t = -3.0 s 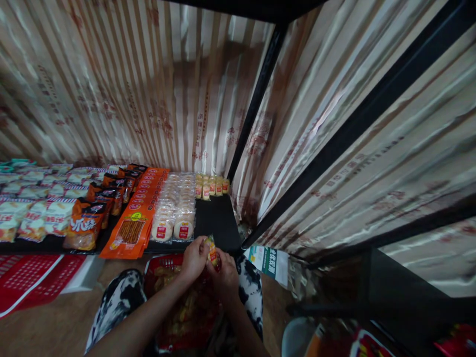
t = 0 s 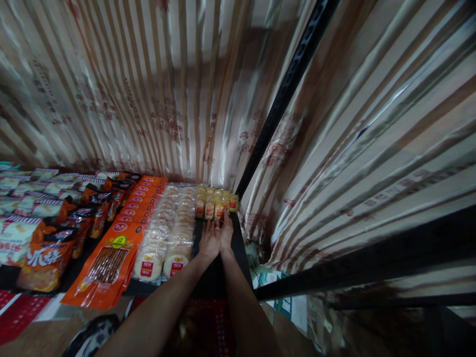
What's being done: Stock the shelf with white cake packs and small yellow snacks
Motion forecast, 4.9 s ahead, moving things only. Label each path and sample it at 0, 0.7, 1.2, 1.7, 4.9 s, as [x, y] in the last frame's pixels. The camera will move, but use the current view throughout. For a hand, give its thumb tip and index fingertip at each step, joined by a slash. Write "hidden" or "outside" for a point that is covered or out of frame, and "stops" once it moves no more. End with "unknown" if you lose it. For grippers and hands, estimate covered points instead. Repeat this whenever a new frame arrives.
left hand: [217, 229]/[217, 222] [217, 230]/[216, 224] [219, 235]/[221, 229] [219, 277]/[223, 267] [147, 343]/[151, 337]
right hand: [219, 220]/[224, 210] [220, 223]/[221, 212] [221, 229]/[220, 219] [217, 265]/[214, 253] outside/[162, 346]

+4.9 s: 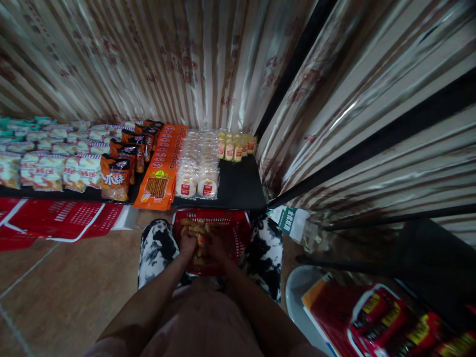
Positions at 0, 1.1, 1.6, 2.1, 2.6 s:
small yellow snack pack: hidden [212, 237] [222, 226] [234, 214] [240, 201]
left hand: [192, 236]/[195, 234] [208, 232]/[207, 229] [219, 225]/[218, 220] [225, 221]/[230, 213] [233, 210]/[236, 204]
right hand: [206, 242]/[202, 237] [211, 246]/[211, 239] [221, 234]/[222, 234] [231, 221]/[235, 214] [238, 207]/[241, 202]

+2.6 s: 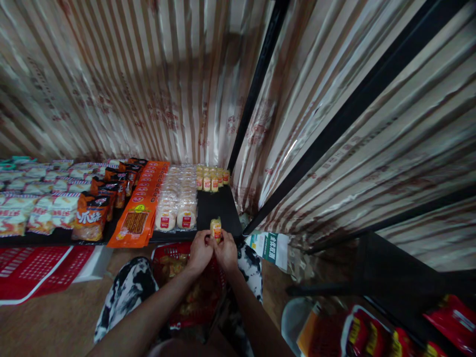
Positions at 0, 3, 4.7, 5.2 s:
small yellow snack pack: [216, 229] [223, 183] hidden [222, 184]
left hand: [210, 239]/[212, 233] [222, 190]/[224, 188] [221, 192]/[224, 193] [223, 198]/[225, 197]
right hand: [214, 236]/[217, 231] [223, 193]/[226, 185] unknown

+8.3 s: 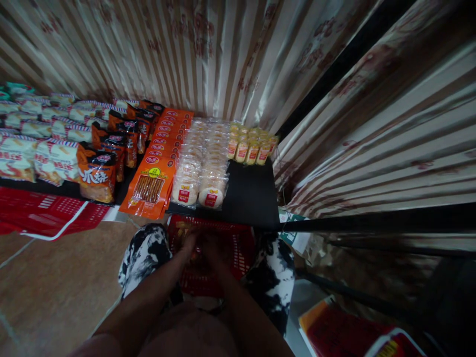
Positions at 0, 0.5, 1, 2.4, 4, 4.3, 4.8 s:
small yellow snack pack: hidden hidden hidden [227, 239] [269, 183] [275, 177] [282, 169]
left hand: [200, 232]/[202, 230] [196, 234]/[196, 236] [196, 242]/[196, 236] [225, 241]/[225, 234] [263, 190]/[262, 178] [267, 182]/[266, 167] [268, 170]/[270, 162]
right hand: [202, 241]/[197, 237] [192, 253]/[187, 241] [206, 250]/[198, 244] [226, 246]/[230, 233] [264, 190]/[277, 181] [269, 183]/[279, 177] [277, 174]/[287, 168]

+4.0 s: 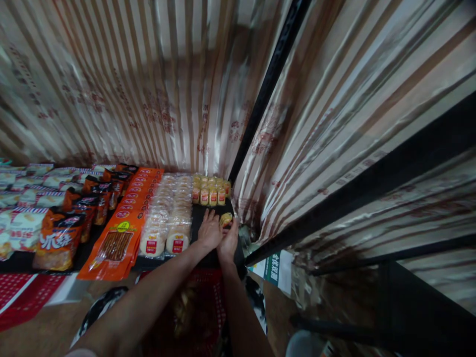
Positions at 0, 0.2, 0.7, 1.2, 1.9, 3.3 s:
small yellow snack pack: [226, 220] [230, 215] [234, 207] [231, 199] [228, 190] [228, 192]
left hand: [221, 227]/[220, 217] [224, 220]/[222, 207] [225, 210]/[227, 203] [221, 208]/[224, 202] stops
right hand: [223, 227]/[232, 218] [226, 220]/[233, 214] [230, 212]/[238, 206] unknown

